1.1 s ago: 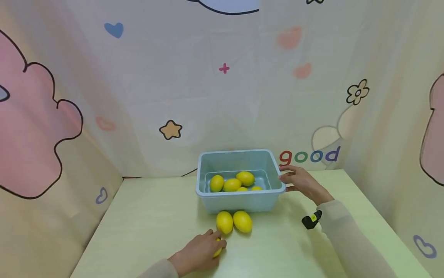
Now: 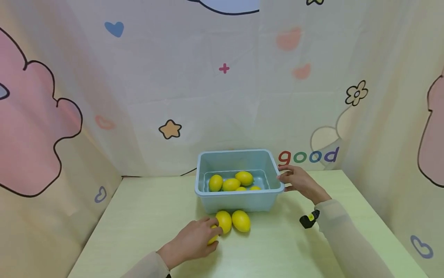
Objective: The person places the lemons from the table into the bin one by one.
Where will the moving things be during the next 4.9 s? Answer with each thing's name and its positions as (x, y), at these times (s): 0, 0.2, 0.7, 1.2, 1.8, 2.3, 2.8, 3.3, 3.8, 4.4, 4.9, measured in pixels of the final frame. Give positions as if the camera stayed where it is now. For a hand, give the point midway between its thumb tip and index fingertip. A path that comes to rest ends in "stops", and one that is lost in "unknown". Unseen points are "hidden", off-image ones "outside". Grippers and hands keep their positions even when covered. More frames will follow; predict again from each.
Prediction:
yellow lemon: (211, 235) (212, 229) (214, 208) (214, 189) (216, 167) (224, 155) (225, 145) (224, 145) (222, 149) (219, 156) (217, 166)
left hand: (222, 232) (224, 228) (226, 207) (226, 189) (227, 169) (235, 157) (235, 147) (234, 146) (232, 150) (229, 158) (227, 165)

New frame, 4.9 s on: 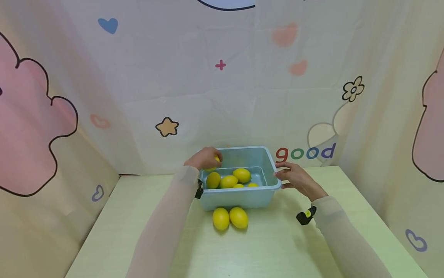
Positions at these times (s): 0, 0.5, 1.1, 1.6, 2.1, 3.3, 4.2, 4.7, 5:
yellow lemon: (214, 163) (212, 177) stops
left hand: (225, 162) (226, 162) (230, 155) (231, 155) (228, 161) (228, 200) (229, 216) (230, 218) (230, 220)

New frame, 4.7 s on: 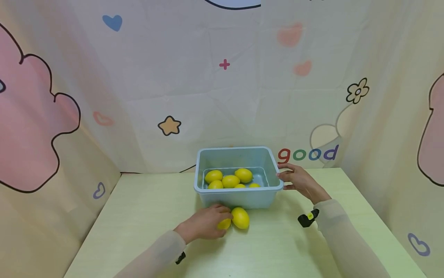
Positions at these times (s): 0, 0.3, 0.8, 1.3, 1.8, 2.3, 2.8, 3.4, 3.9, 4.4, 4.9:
yellow lemon: (223, 220) (223, 221) (222, 228) (221, 233) (220, 234) (222, 231) (220, 227) (220, 225) (220, 207) (220, 191) (222, 176)
left hand: (231, 219) (231, 220) (231, 225) (230, 233) (227, 234) (229, 230) (227, 225) (228, 224) (228, 207) (228, 191) (231, 177)

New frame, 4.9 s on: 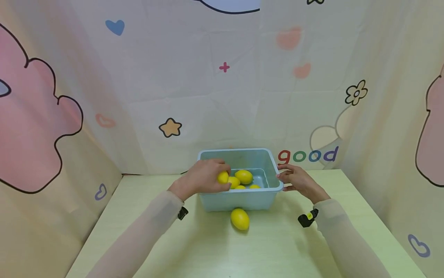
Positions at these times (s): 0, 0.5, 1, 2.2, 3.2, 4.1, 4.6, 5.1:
yellow lemon: (222, 177) (224, 163) (226, 156) (220, 155) (232, 179) stops
left hand: (231, 178) (233, 167) (235, 161) (229, 159) (235, 155) (240, 166) (244, 182) (247, 200)

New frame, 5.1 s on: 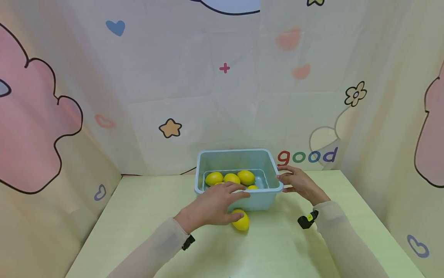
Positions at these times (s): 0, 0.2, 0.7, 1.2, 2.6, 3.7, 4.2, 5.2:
yellow lemon: (240, 220) (240, 220) (240, 220) (241, 221) (242, 226) (239, 233) (238, 229) (236, 202)
left hand: (247, 201) (248, 207) (251, 215) (249, 218) (247, 223) (244, 231) (245, 227) (243, 201)

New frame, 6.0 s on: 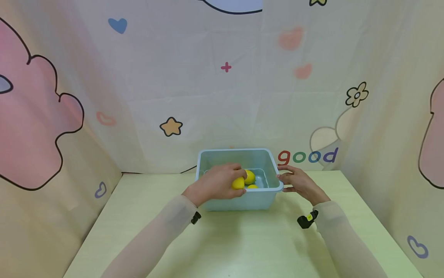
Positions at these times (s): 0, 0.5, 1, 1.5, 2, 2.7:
yellow lemon: (237, 182) (243, 171) (246, 164) (249, 163) stops
left hand: (246, 183) (251, 173) (253, 168) (256, 167) stops

